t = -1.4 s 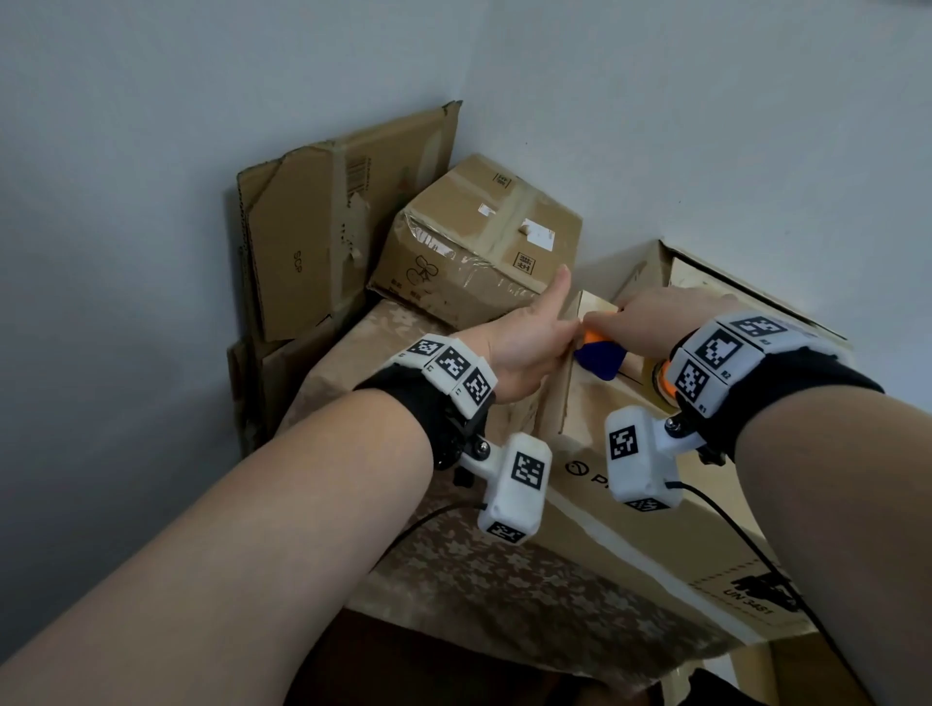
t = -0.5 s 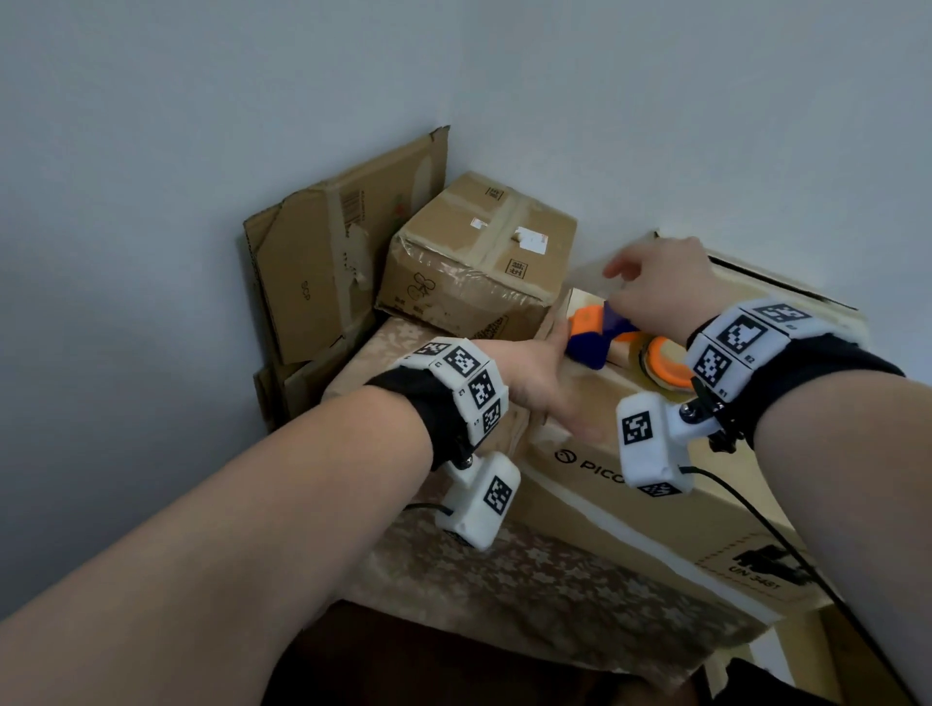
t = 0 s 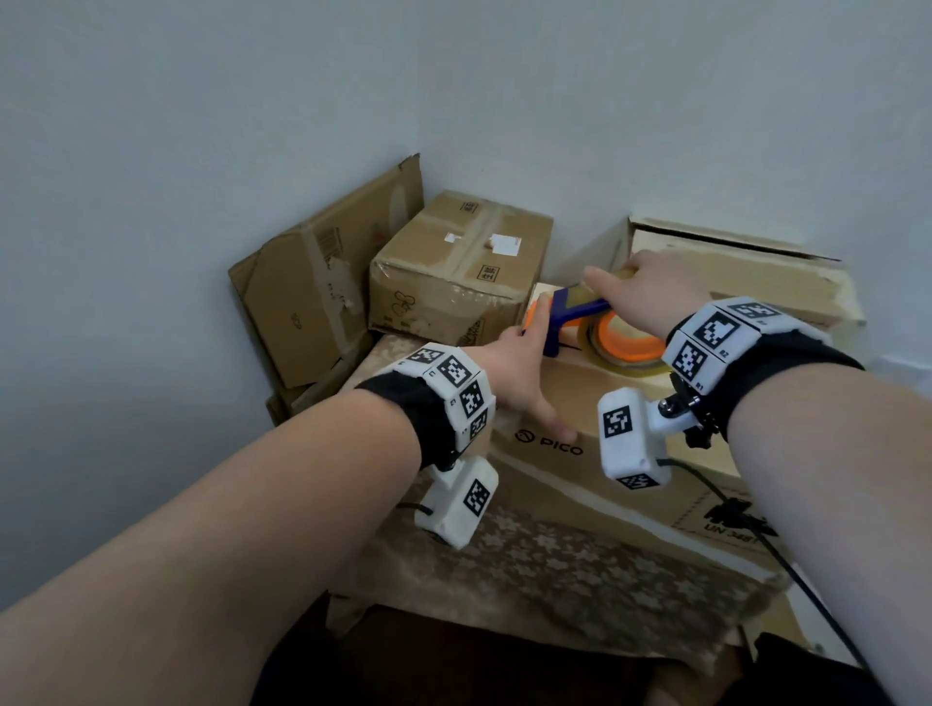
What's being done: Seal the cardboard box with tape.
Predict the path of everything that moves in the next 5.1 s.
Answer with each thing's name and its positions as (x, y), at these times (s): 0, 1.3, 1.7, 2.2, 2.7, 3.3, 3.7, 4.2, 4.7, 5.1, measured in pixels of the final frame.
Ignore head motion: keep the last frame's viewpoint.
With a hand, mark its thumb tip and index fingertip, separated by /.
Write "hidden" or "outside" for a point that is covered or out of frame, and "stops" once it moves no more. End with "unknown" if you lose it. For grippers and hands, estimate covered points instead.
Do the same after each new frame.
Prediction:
PICO cardboard box: (597, 444) (597, 444) (597, 444) (597, 444) (597, 444) (597, 444) (597, 444) (597, 444) (776, 394) (779, 393)
orange and blue tape dispenser: (604, 330) (663, 307) (672, 294) (676, 295) (746, 308) (786, 325) (782, 329) (886, 352) (879, 361) (886, 348)
left hand: (576, 437)/(539, 292) (606, 403)/(562, 345) (621, 387)/(584, 335) (624, 390)/(584, 321) (620, 391)/(579, 323) (617, 395)/(607, 305) (636, 408)/(640, 316) (634, 407)/(646, 312) (699, 440)/(709, 337) (706, 437)/(728, 352)
right hand: (588, 268)/(623, 283) (651, 271)/(667, 265) (668, 252)/(683, 258) (667, 257)/(678, 273) (731, 269)/(751, 289) (758, 287)/(808, 313) (761, 289)/(792, 313) (853, 304)/(879, 335) (847, 311)/(881, 338) (877, 301)/(882, 344)

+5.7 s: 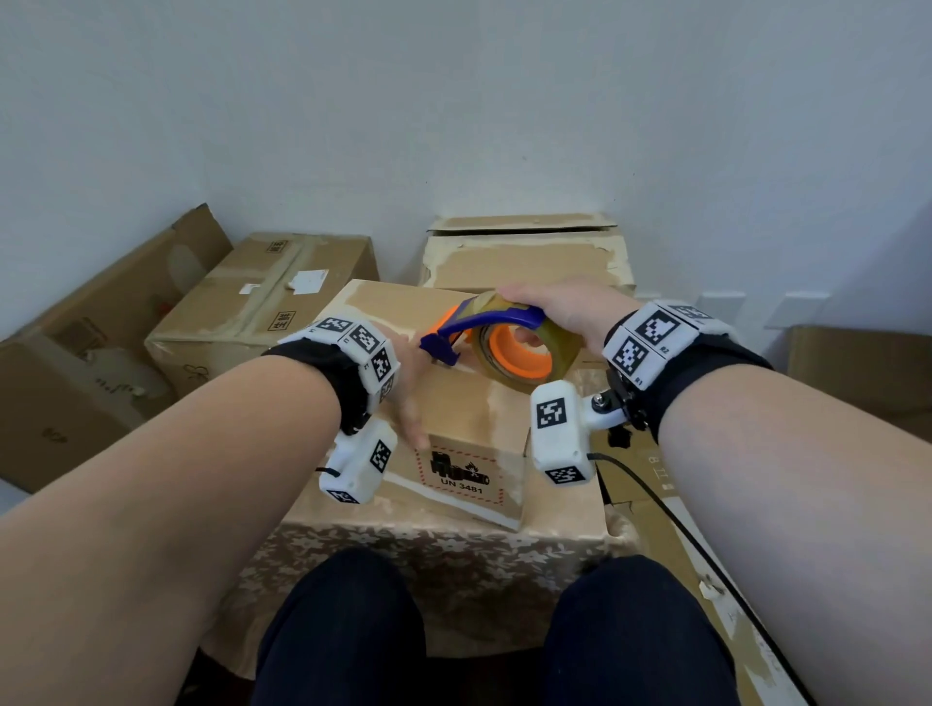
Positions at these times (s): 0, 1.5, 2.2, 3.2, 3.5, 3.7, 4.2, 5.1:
PICO cardboard box: (430, 393) (430, 387) (440, 382) (440, 382) (434, 383) (427, 388) (432, 402) (447, 408)
orange and blue tape dispenser: (504, 338) (583, 352) (592, 365) (645, 381) (619, 402) (605, 420) (606, 466) (673, 500)
left hand: (430, 461)/(434, 370) (495, 394)/(465, 338) (541, 406)/(509, 344) (547, 434)/(539, 342) (507, 441)/(520, 349) (486, 450)/(509, 357) (476, 463)/(504, 374) (475, 463)/(502, 374)
right hand: (492, 288)/(512, 321) (558, 309)/(581, 333) (580, 318)/(601, 352) (630, 333)/(660, 365) (613, 352)/(626, 388) (607, 372)/(618, 409) (617, 428)/(617, 454) (680, 456)/(680, 489)

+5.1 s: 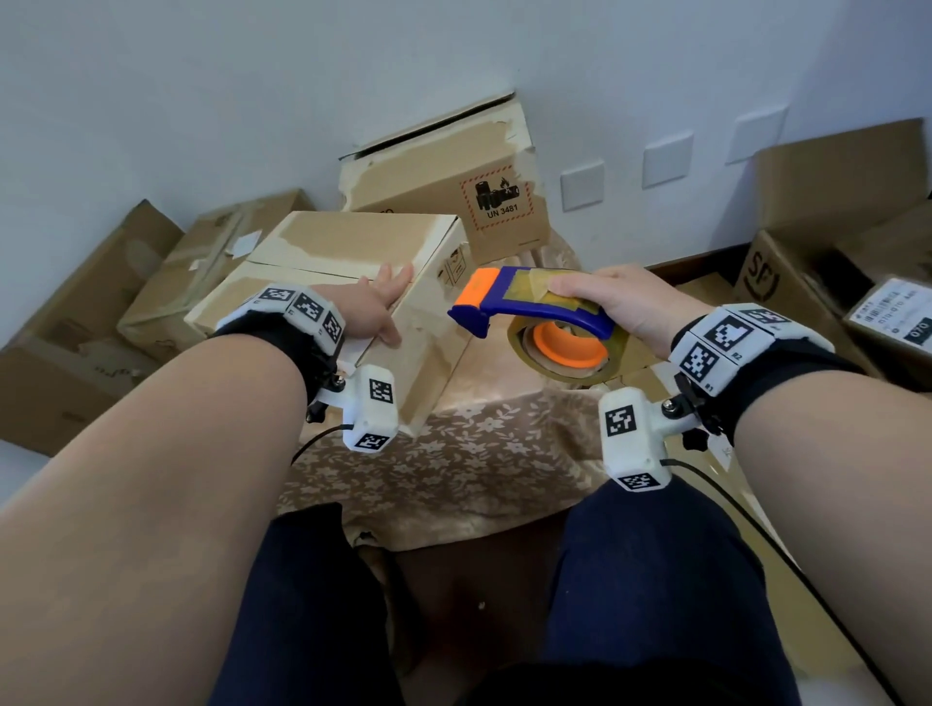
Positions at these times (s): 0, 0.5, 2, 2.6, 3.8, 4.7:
PICO cardboard box: (347, 298) (347, 298) (347, 309) (343, 313) (344, 341) (356, 339)
orange and blue tape dispenser: (546, 320) (514, 325) (439, 188) (404, 206) (432, 207) (432, 207)
left hand: (394, 345)/(406, 264) (400, 339)/(417, 263) (317, 287)/(317, 262) (266, 298)/(230, 289) (233, 406)/(225, 332) (218, 412)/(235, 356)
right hand: (542, 279)/(556, 311) (478, 281)/(518, 308) (419, 199)/(428, 207) (375, 206)/(378, 181) (305, 320)/(362, 277) (211, 352)/(233, 329)

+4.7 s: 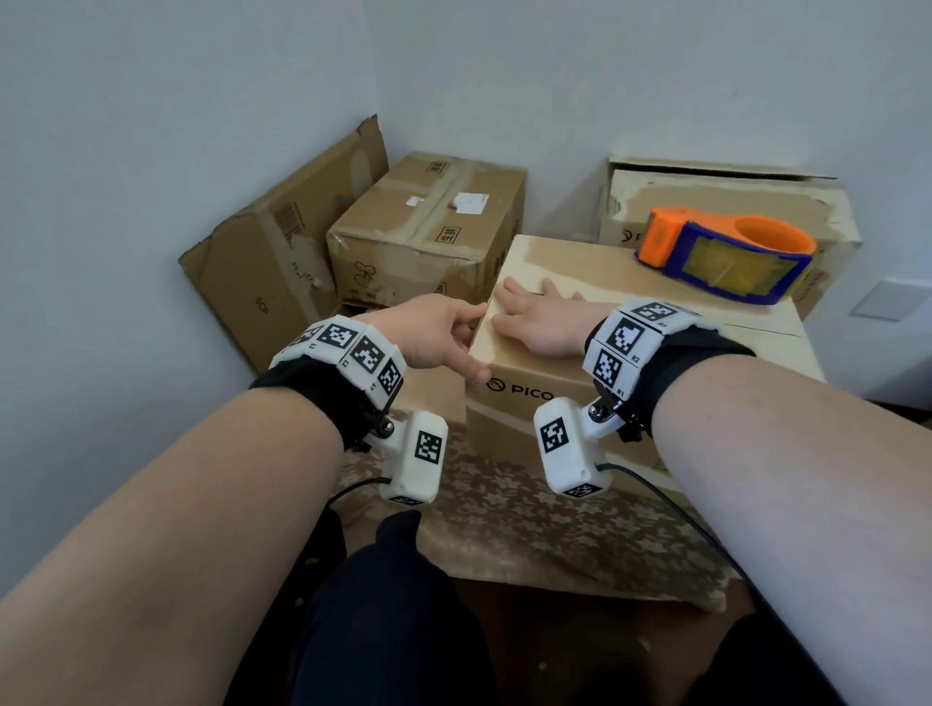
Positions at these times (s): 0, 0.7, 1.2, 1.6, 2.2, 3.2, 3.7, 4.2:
PICO cardboard box: (612, 357) (612, 357) (624, 357) (644, 354) (643, 338) (659, 364) (667, 406) (672, 410)
orange and blue tape dispenser: (725, 255) (725, 255) (725, 255) (725, 255) (725, 255) (724, 277) (685, 299) (689, 301)
left hand: (484, 382)/(499, 326) (568, 346)/(514, 280) (581, 356)/(512, 293) (587, 346)/(544, 286) (758, 409)/(662, 325) (674, 459)/(671, 354) (551, 444)/(610, 364) (596, 459)/(604, 349)
right hand: (496, 315)/(501, 296) (660, 435)/(645, 315) (667, 367)/(697, 314) (713, 346)/(772, 371) (809, 342)/(819, 354) (783, 332)/(813, 293) (720, 350)/(761, 365) (714, 351)/(816, 296)

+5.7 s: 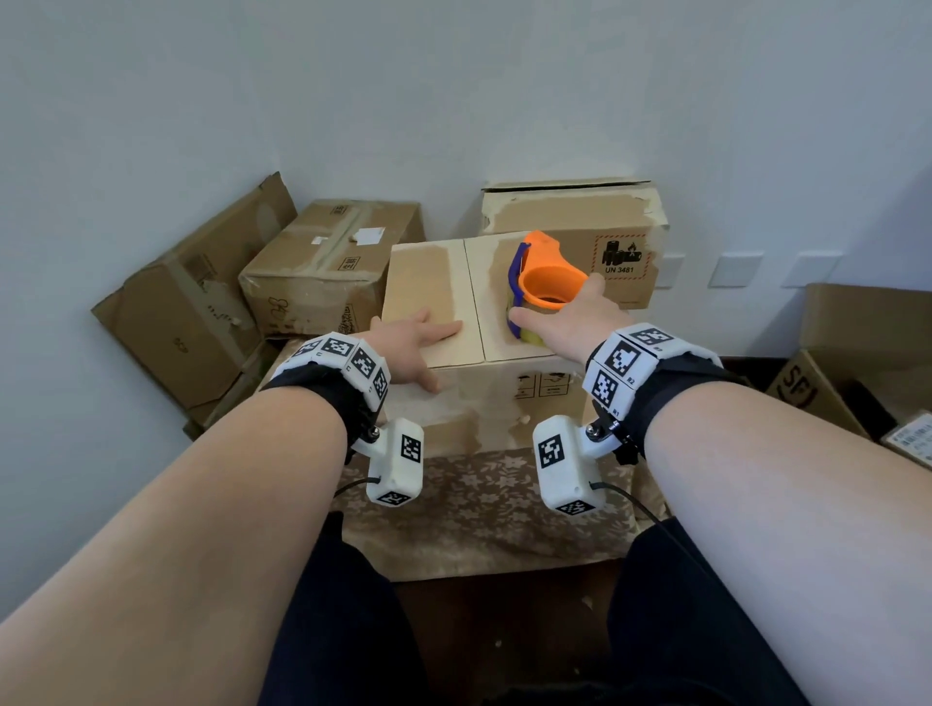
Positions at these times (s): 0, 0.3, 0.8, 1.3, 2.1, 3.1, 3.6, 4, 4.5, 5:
orange and blue tape dispenser: (545, 285) (536, 278) (552, 277) (510, 277) (481, 306) (485, 299) (543, 314) (541, 322) (539, 331) (535, 327)
left hand: (441, 387)/(457, 320) (441, 391)/(454, 321) (428, 297)/(427, 289) (407, 267)/(438, 312) (397, 294)/(411, 299) (383, 302)/(395, 301) (356, 319)/(364, 333) (365, 356)/(369, 371) (365, 361)/(372, 381) (361, 366)/(365, 379)
right hand: (514, 314)/(585, 280) (515, 309)/(543, 289) (529, 246)/(539, 260) (543, 215)/(536, 251) (492, 251)/(493, 277) (489, 236)/(488, 264) (522, 261)/(540, 283) (513, 282)/(537, 296) (508, 291)/(539, 303) (503, 285)/(537, 301)

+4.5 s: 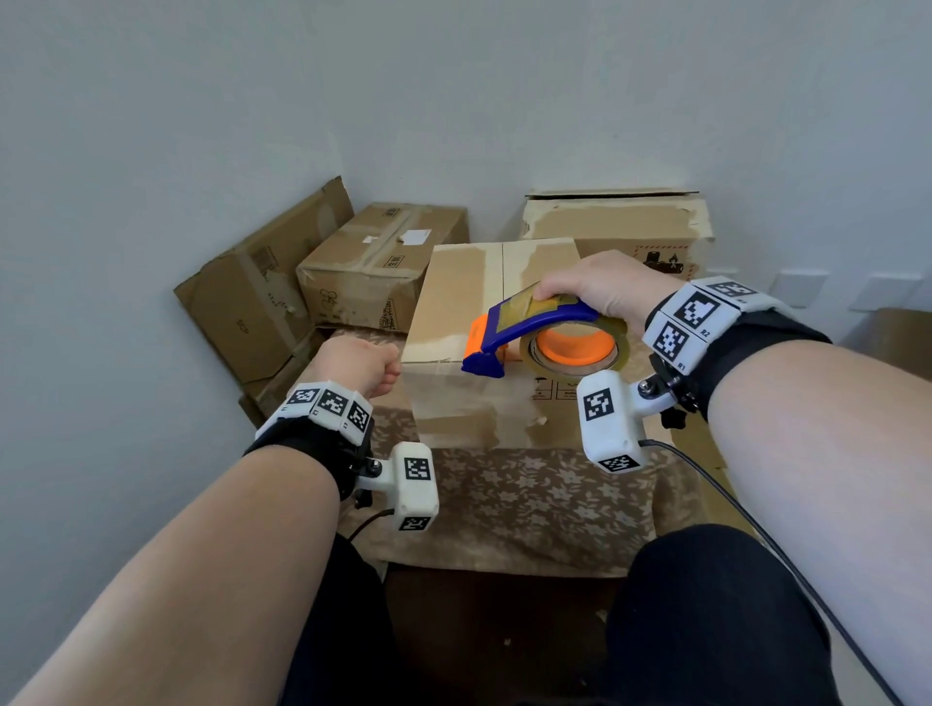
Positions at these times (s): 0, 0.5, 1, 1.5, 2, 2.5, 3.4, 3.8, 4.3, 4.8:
PICO cardboard box: (502, 346) (502, 346) (502, 346) (502, 346) (502, 346) (502, 346) (502, 346) (502, 346) (502, 346) (482, 350)
orange and blue tape dispenser: (553, 330) (549, 327) (548, 330) (505, 336) (504, 338) (496, 342) (495, 349) (495, 348) (501, 344) (470, 327)
left hand: (395, 350)/(399, 368) (391, 354)/(392, 365) (394, 365)/(395, 373) (399, 360)/(402, 375) (400, 372)/(395, 383) (358, 325)/(389, 345) (379, 328)/(423, 353) (416, 344)/(415, 385) (438, 387)/(442, 342) (372, 346)/(402, 318)
right hand: (526, 291)/(554, 304) (521, 285)/(551, 301) (529, 292)/(555, 304) (472, 359)/(487, 277) (499, 371)/(431, 355) (501, 385)/(431, 352) (490, 396)/(429, 361) (489, 396)/(428, 362) (495, 386)/(440, 357) (459, 339)/(442, 289)

